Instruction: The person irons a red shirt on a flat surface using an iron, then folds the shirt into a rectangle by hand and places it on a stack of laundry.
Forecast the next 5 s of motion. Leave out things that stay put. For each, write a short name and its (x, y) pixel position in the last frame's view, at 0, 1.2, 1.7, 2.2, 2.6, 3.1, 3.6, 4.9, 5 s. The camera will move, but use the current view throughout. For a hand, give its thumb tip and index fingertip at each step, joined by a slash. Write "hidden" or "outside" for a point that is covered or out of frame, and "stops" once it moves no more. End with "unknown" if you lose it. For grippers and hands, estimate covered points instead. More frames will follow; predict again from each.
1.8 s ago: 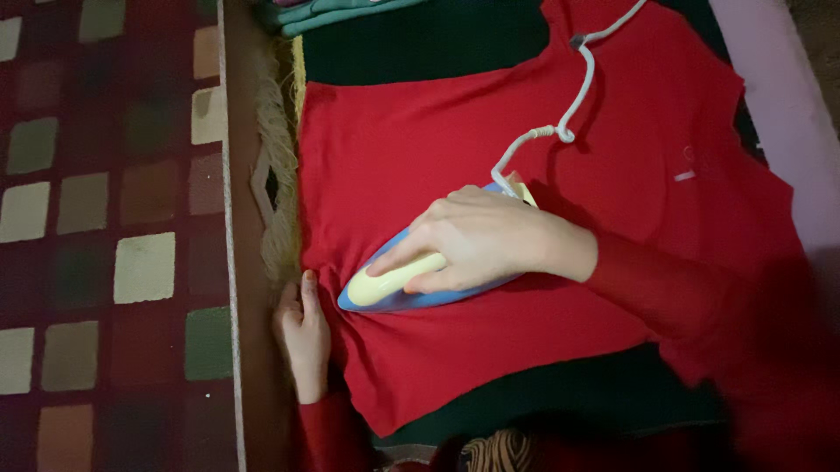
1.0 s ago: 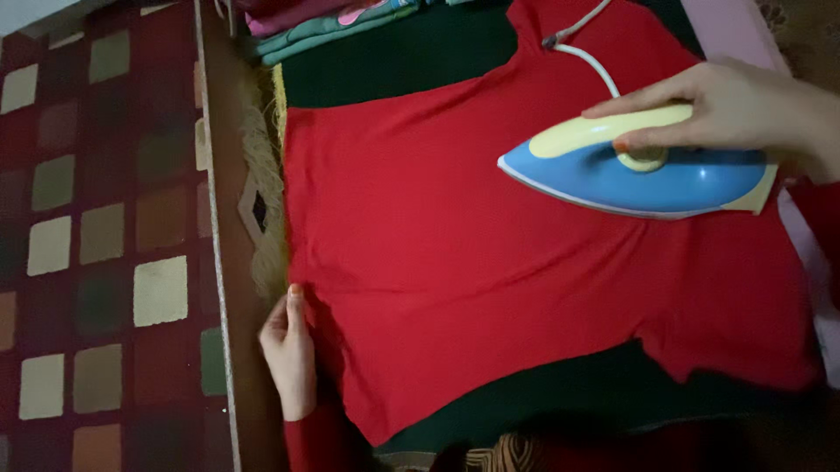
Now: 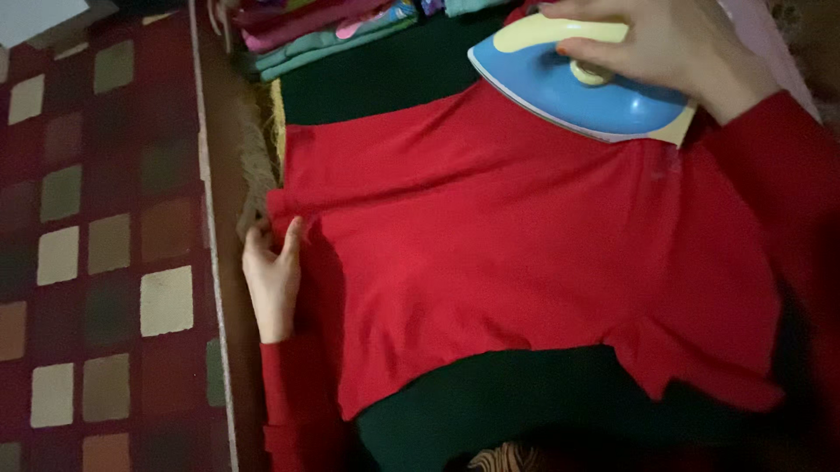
blue and yellow iron: (585, 81) (396, 260) (472, 253) (613, 235) (539, 256) (399, 295) (466, 279) (478, 292) (458, 297)
red t-shirt: (525, 229) (529, 212) (524, 212) (509, 214) (513, 214) (523, 215) stops
left hand: (298, 222)/(279, 230) (292, 264)/(298, 265) (293, 267)/(299, 263) (286, 271)/(296, 269) (295, 310)/(297, 309) (300, 307)/(305, 304) (299, 306)/(300, 299) (305, 323)/(308, 321) (306, 323)/(309, 321)
right hand: (561, 59)/(556, 18) (369, 281)/(340, 252) (440, 269)/(407, 233) (599, 234)/(585, 201) (548, 276)/(505, 243) (390, 321)/(344, 307) (453, 303)/(411, 277) (465, 329)/(423, 304) (446, 337)/(401, 315)

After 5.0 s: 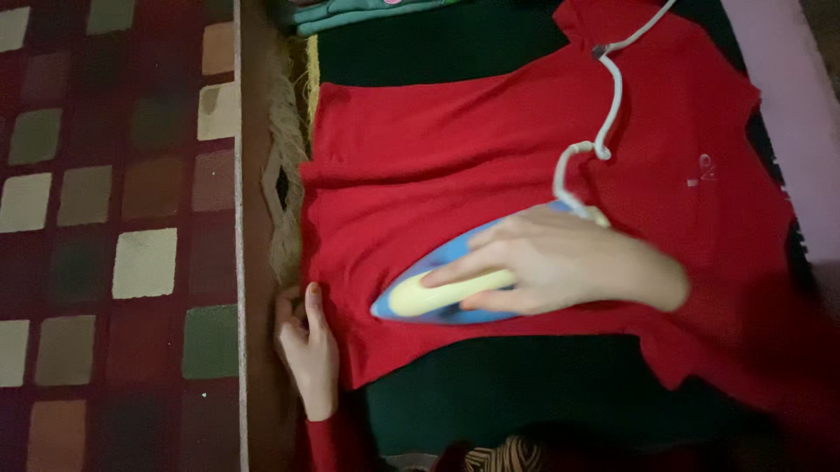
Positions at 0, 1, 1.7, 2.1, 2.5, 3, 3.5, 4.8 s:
blue and yellow iron: (486, 271) (584, 267) (656, 254) (548, 278) (446, 308) (487, 287) (641, 254) (437, 271)
right hand: (471, 310)/(424, 285) (575, 296)/(534, 257) (670, 278)/(619, 245) (550, 309)/(492, 283) (441, 339)/(378, 323) (481, 315)/(426, 290) (636, 262)/(608, 225) (411, 300)/(365, 273)

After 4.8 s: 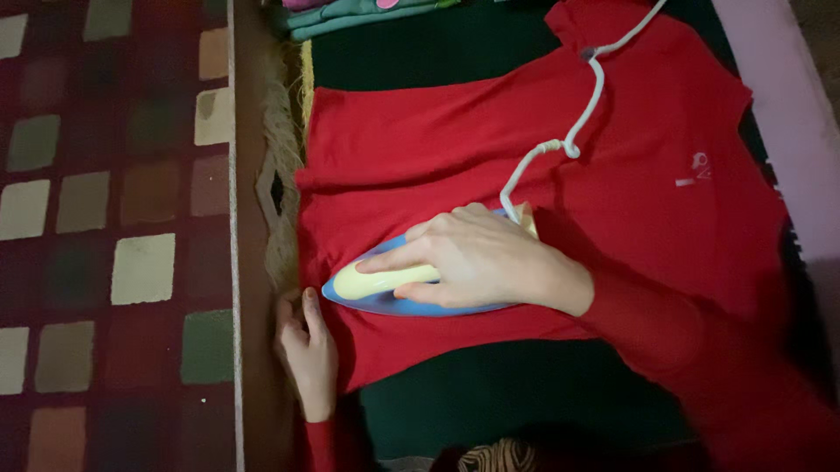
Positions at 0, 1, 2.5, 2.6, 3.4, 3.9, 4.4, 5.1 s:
blue and yellow iron: (430, 269) (669, 242) (445, 244) (474, 239) (696, 222) (524, 42) (401, 39) (438, 66)
red t-shirt: (538, 203) (531, 201) (544, 204) (544, 202) (527, 203) (538, 213) (543, 208) (510, 191)
left hand: (309, 293)/(313, 290) (309, 295)/(317, 300) (303, 294)/(307, 292) (301, 295)/(308, 291) (295, 293)/(302, 288) (302, 299)/(308, 290) (309, 295)/(312, 291) (335, 356)/(342, 338)
right hand: (405, 297)/(359, 271) (666, 235)/(642, 198) (417, 259)/(377, 223) (445, 246)/(415, 206) (681, 203)/(667, 155) (555, 37)/outside (421, 41)/outside (699, 251)/(687, 240)

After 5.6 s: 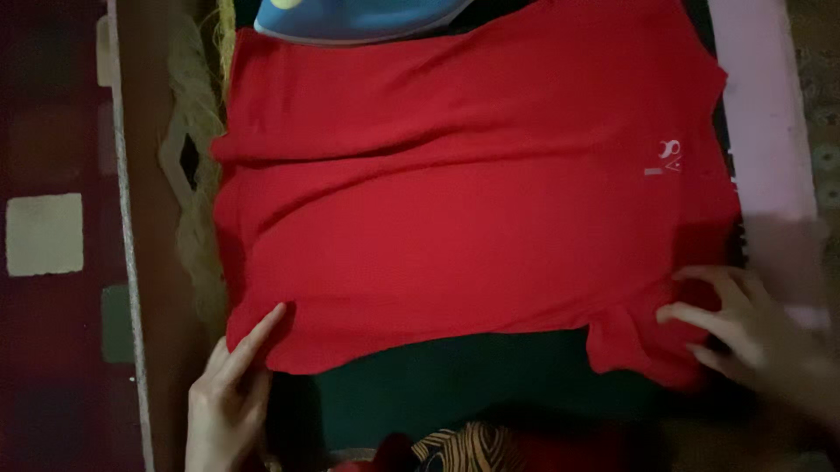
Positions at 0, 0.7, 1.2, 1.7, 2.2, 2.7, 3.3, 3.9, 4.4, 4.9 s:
red t-shirt: (479, 184) (482, 188) (495, 129) (498, 119) (491, 179) (492, 207) (502, 213) (502, 213) (502, 213) (490, 201)
left hand: (260, 364)/(275, 308) (246, 383)/(262, 373) (214, 215)/(238, 227) (204, 217)/(230, 220) (244, 278)/(233, 286) (240, 311)/(210, 314) (403, 294)/(339, 242) (508, 309)/(486, 242) (356, 278)/(303, 222) (261, 84)/(269, 54)
right hand: (707, 343)/(660, 312) (734, 335)/(717, 325) (730, 107)/(723, 119) (763, 138)/(792, 88) (744, 211)/(742, 167) (734, 268)/(732, 225) (576, 254)/(617, 190) (538, 255)/(586, 182) (590, 219)/(637, 158) outside

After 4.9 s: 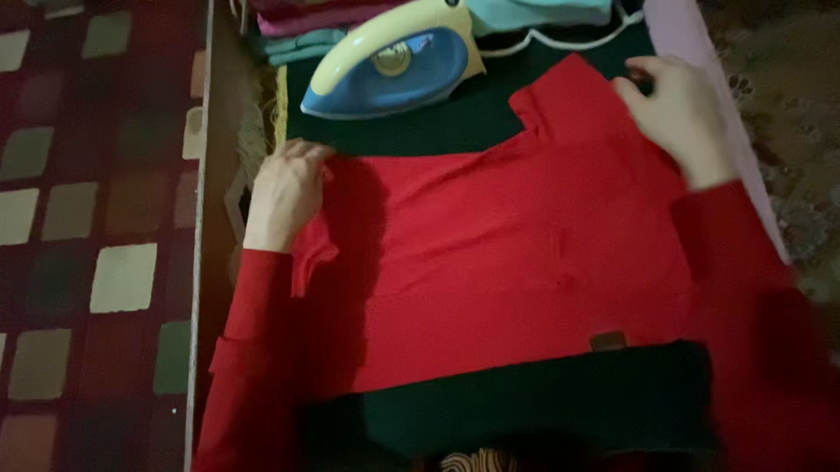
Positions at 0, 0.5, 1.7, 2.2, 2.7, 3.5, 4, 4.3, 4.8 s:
red t-shirt: (492, 256) (485, 256) (489, 251) (496, 288) (496, 283) (488, 247) (488, 247) (486, 248) (492, 246)
left hand: (318, 168)/(326, 149) (308, 153)/(309, 151) (292, 174)/(289, 158) (278, 269)/(292, 257) (301, 219)/(305, 197) (436, 226)/(442, 209) (605, 242)/(608, 230) (598, 264)/(596, 243) (351, 175)/(353, 166)
right hand: (617, 84)/(636, 63) (590, 70)/(596, 63) (650, 111)/(644, 95) (698, 293)/(679, 291) (658, 136)/(692, 137) (671, 171)/(682, 154) (658, 225)/(691, 189) (663, 250)/(683, 209) (663, 122)/(686, 129)

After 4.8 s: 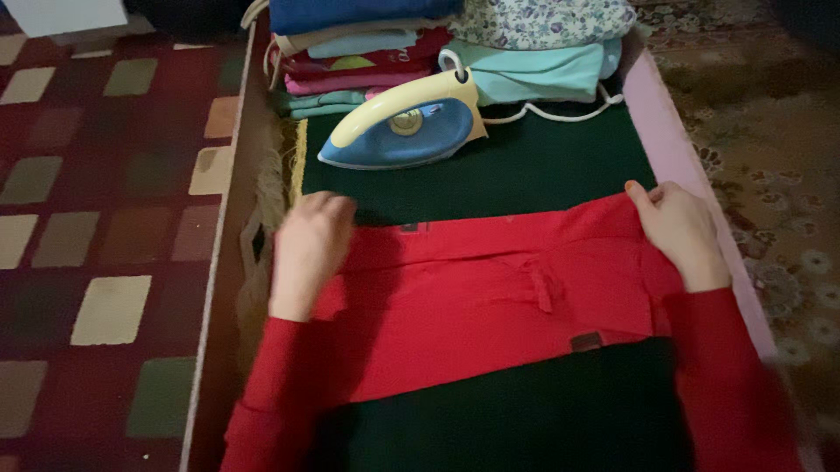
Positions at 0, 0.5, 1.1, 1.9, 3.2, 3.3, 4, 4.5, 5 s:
left hand: (350, 216)/(353, 208) (299, 221)/(289, 224) (423, 258)/(390, 211) (373, 265)/(335, 223) (596, 155)/(582, 157) (600, 153)/(584, 157) (588, 228)/(599, 214) (545, 288)/(558, 280) (541, 297)/(568, 277)
right hand: (632, 187)/(652, 194) (652, 181)/(647, 189) (540, 227)/(563, 182) (584, 239)/(602, 199) (613, 225)/(631, 211) (602, 226)/(624, 208) (649, 339)/(633, 326) (660, 338)/(621, 310) (650, 277)/(683, 258)

